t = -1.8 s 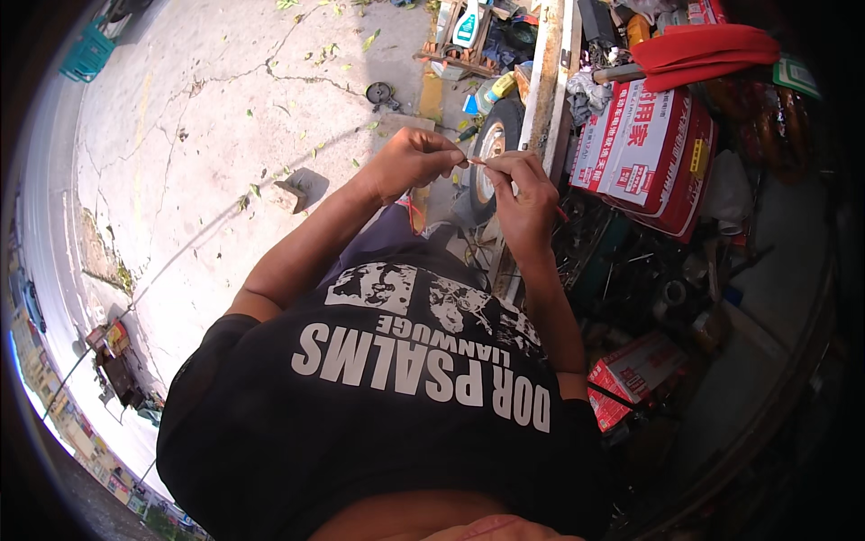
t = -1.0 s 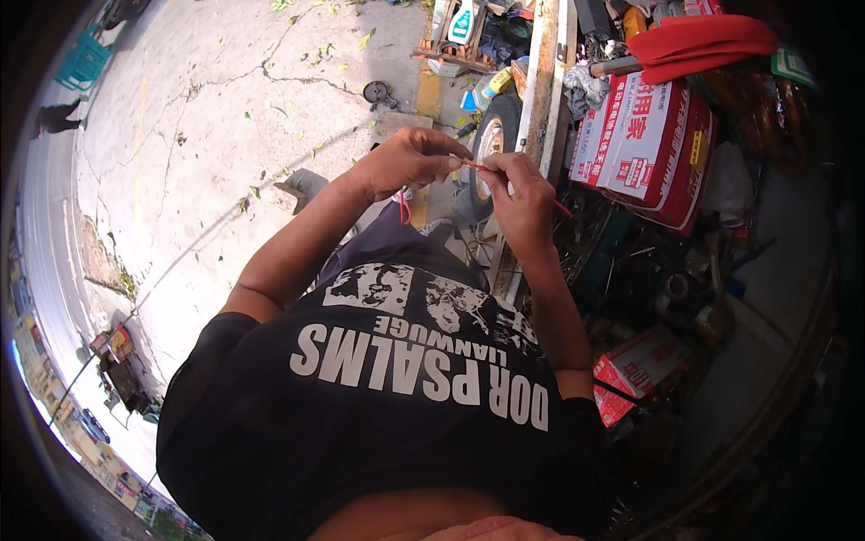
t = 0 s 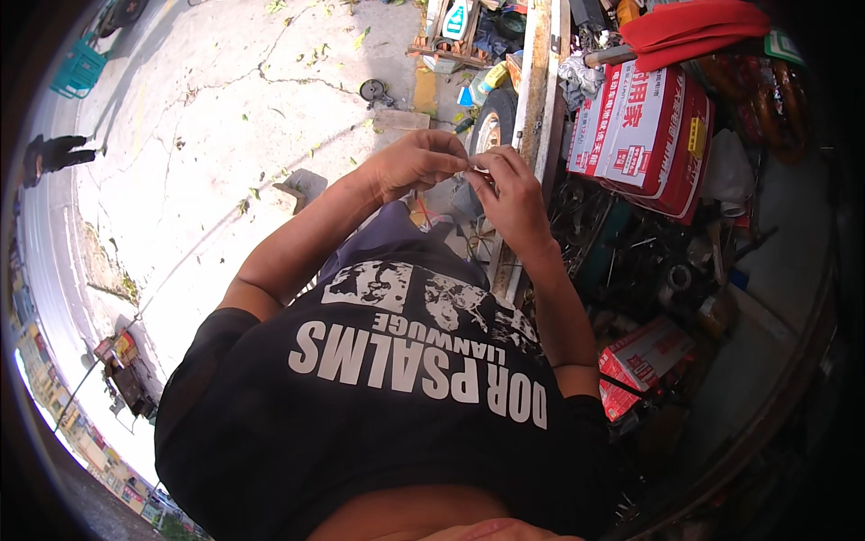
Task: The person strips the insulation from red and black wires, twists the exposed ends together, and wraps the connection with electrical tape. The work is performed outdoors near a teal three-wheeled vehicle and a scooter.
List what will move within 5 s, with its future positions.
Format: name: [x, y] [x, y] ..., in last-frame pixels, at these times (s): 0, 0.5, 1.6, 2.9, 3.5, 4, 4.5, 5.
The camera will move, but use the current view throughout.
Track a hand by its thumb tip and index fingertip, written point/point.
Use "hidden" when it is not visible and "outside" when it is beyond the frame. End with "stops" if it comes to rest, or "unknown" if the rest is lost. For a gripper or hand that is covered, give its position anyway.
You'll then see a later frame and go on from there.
red and black wires with connector: [472, 166] [470, 163] [480, 192] [495, 213] [524, 195] [520, 194] [509, 195] [508, 185]
left hand: [463, 165]/[461, 164] [469, 150]/[469, 169] [463, 191]/[469, 188] [481, 208]/[483, 204] [515, 190]/[512, 197] [506, 193]/[512, 190] [497, 191]/[507, 188] [496, 186]/[496, 185]
right hand: [472, 177]/[479, 161] [485, 172]/[484, 165] [490, 184]/[480, 193] [501, 209]/[497, 217] [533, 205]/[538, 200] [531, 202]/[533, 200] [520, 198]/[509, 212] [508, 193]/[518, 189]

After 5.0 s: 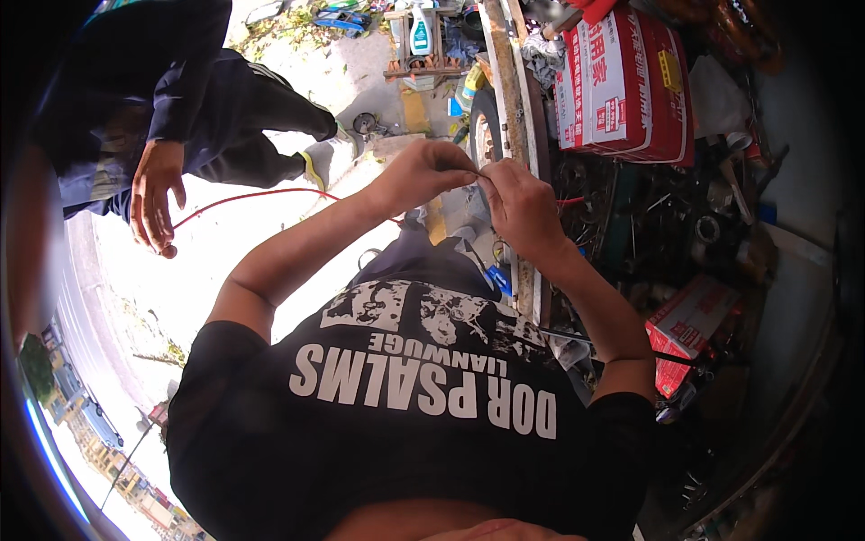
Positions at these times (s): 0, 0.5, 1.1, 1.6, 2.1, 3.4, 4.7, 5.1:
red and black wires with connector: [481, 176] [479, 183] [483, 163] [495, 133] [471, 137] [476, 136] [474, 131] [469, 124]
left hand: [470, 180]/[471, 179] [467, 183]/[474, 177] [456, 158]/[461, 156] [465, 132]/[469, 130] [459, 122]/[473, 125] [471, 144]/[468, 143] [469, 142]/[463, 138] [458, 119]/[467, 136]
right hand: [482, 183]/[492, 176] [487, 180]/[482, 194] [506, 172]/[499, 177] [507, 148]/[498, 152] [477, 152]/[470, 153] [484, 138]/[486, 134] [486, 132]/[485, 130] [479, 123]/[474, 119]

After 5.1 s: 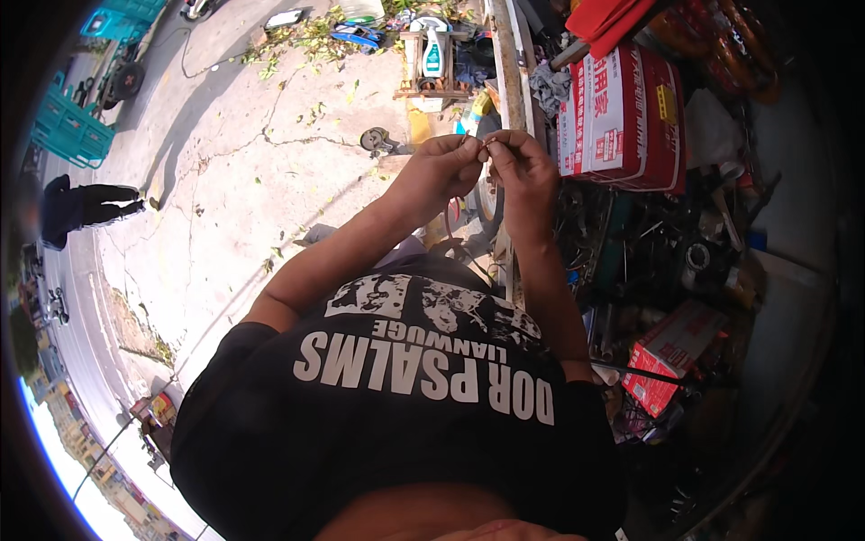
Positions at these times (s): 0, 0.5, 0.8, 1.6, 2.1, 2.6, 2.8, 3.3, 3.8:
red and black wires with connector: [484, 146] [481, 153] [483, 146] [494, 151] [490, 164] [495, 169] [500, 169] [498, 157] [506, 161]
left hand: [475, 140]/[481, 156] [476, 158]/[481, 171] [478, 152]/[483, 150] [473, 136]/[491, 143] [494, 176]/[493, 168] [487, 166]/[486, 172] [491, 164]/[489, 180] [489, 152]/[483, 174] [500, 165]/[496, 170]
right hand: [493, 146]/[489, 142] [490, 153]/[484, 147] [491, 155]/[489, 146] [514, 156]/[515, 155] [497, 159]/[508, 164] [507, 169]/[512, 165] [513, 167]/[517, 165] [510, 155]/[507, 156] [515, 162]/[514, 162]

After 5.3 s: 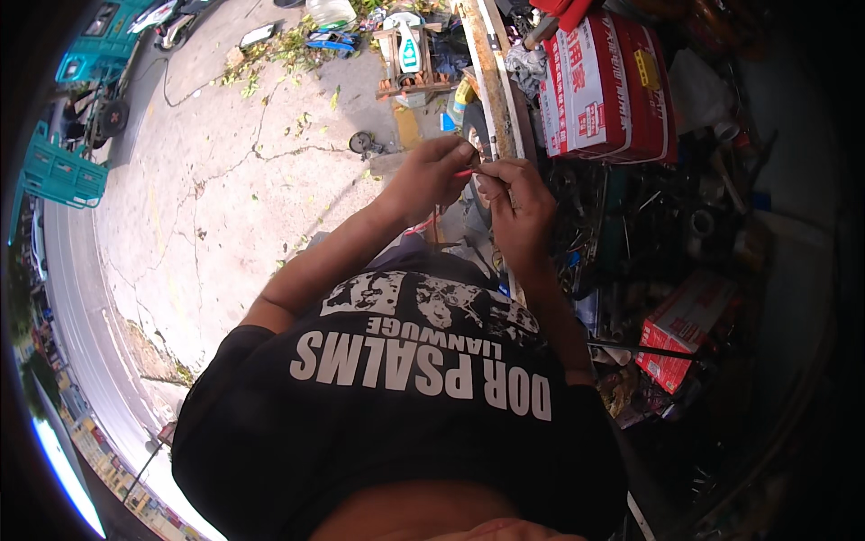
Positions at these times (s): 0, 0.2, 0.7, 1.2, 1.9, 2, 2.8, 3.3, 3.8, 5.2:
red and black wires with connector: [469, 172] [469, 171] [474, 170] [475, 176] [483, 182] [485, 180] [491, 176] [495, 175] [494, 183] [487, 180]
left hand: [469, 147]/[472, 165] [469, 144]/[473, 163] [469, 161]/[470, 180] [471, 170]/[471, 186] [477, 178]/[480, 186] [477, 176]/[482, 182] [479, 178]/[487, 173] [483, 171]/[495, 174] [484, 195]/[491, 181] [478, 179]/[483, 176]
right hand: [482, 177]/[490, 165] [483, 174]/[487, 170] [483, 175]/[488, 166] [484, 184]/[491, 175] [489, 191]/[498, 181] [489, 190]/[498, 181] [495, 188]/[502, 181] [499, 184]/[504, 178] [499, 188]/[500, 185] [483, 192]/[485, 190]

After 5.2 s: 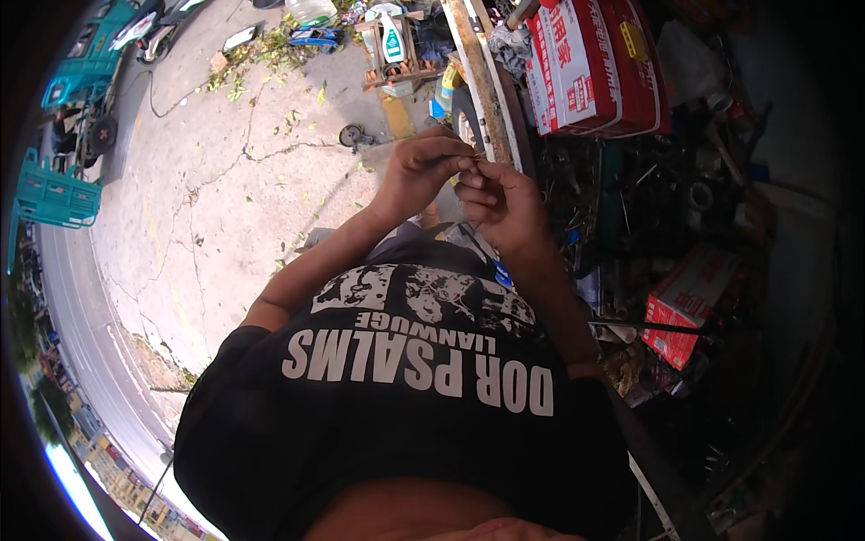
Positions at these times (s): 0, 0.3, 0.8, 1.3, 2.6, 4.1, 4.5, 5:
red and black wires with connector: [476, 160] [470, 143] [474, 149] [454, 185] [496, 203] [476, 208] [495, 205] [498, 229]
left hand: [467, 159]/[472, 156] [458, 143]/[468, 145] [469, 149]/[474, 144] [459, 165]/[463, 172] [489, 203]/[490, 202] [471, 210]/[469, 209] [485, 202]/[487, 200] [498, 220]/[497, 224]
right hand: [473, 172]/[474, 170] [475, 167]/[484, 149] [474, 164]/[471, 162] [474, 182]/[460, 150] [515, 208]/[516, 192] [484, 215]/[488, 215] [509, 214]/[507, 215] [516, 233]/[522, 223]

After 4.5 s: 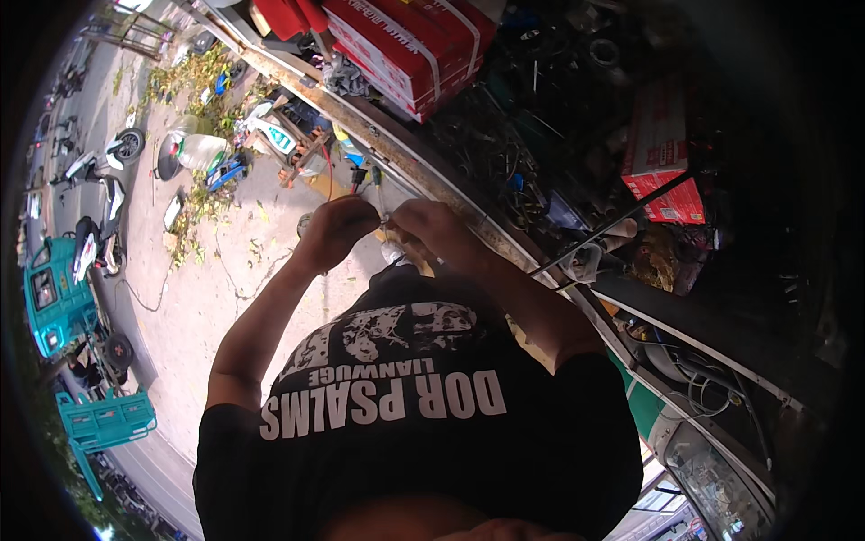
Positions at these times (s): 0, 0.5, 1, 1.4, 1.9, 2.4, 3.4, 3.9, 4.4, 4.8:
red and black wires with connector: [383, 223] [393, 242] [392, 217] [391, 241] [398, 252] [406, 241] [417, 248] [425, 250] [428, 246] [402, 273]
left hand: [373, 227]/[375, 223] [389, 235]/[396, 237] [381, 223]/[387, 222] [384, 240]/[392, 241] [395, 260]/[391, 256] [401, 242]/[401, 238] [408, 252]/[411, 248] [419, 249]/[417, 246] [424, 258]/[419, 250] [393, 275]/[388, 271]
right hand: [396, 221]/[399, 223] [408, 234]/[405, 222] [404, 218]/[399, 204] [410, 245]/[407, 239] [407, 253]/[411, 252] [417, 236]/[418, 236] [426, 238]/[429, 253] [435, 250]/[443, 244] [432, 243]/[439, 253] [403, 267]/[405, 264]

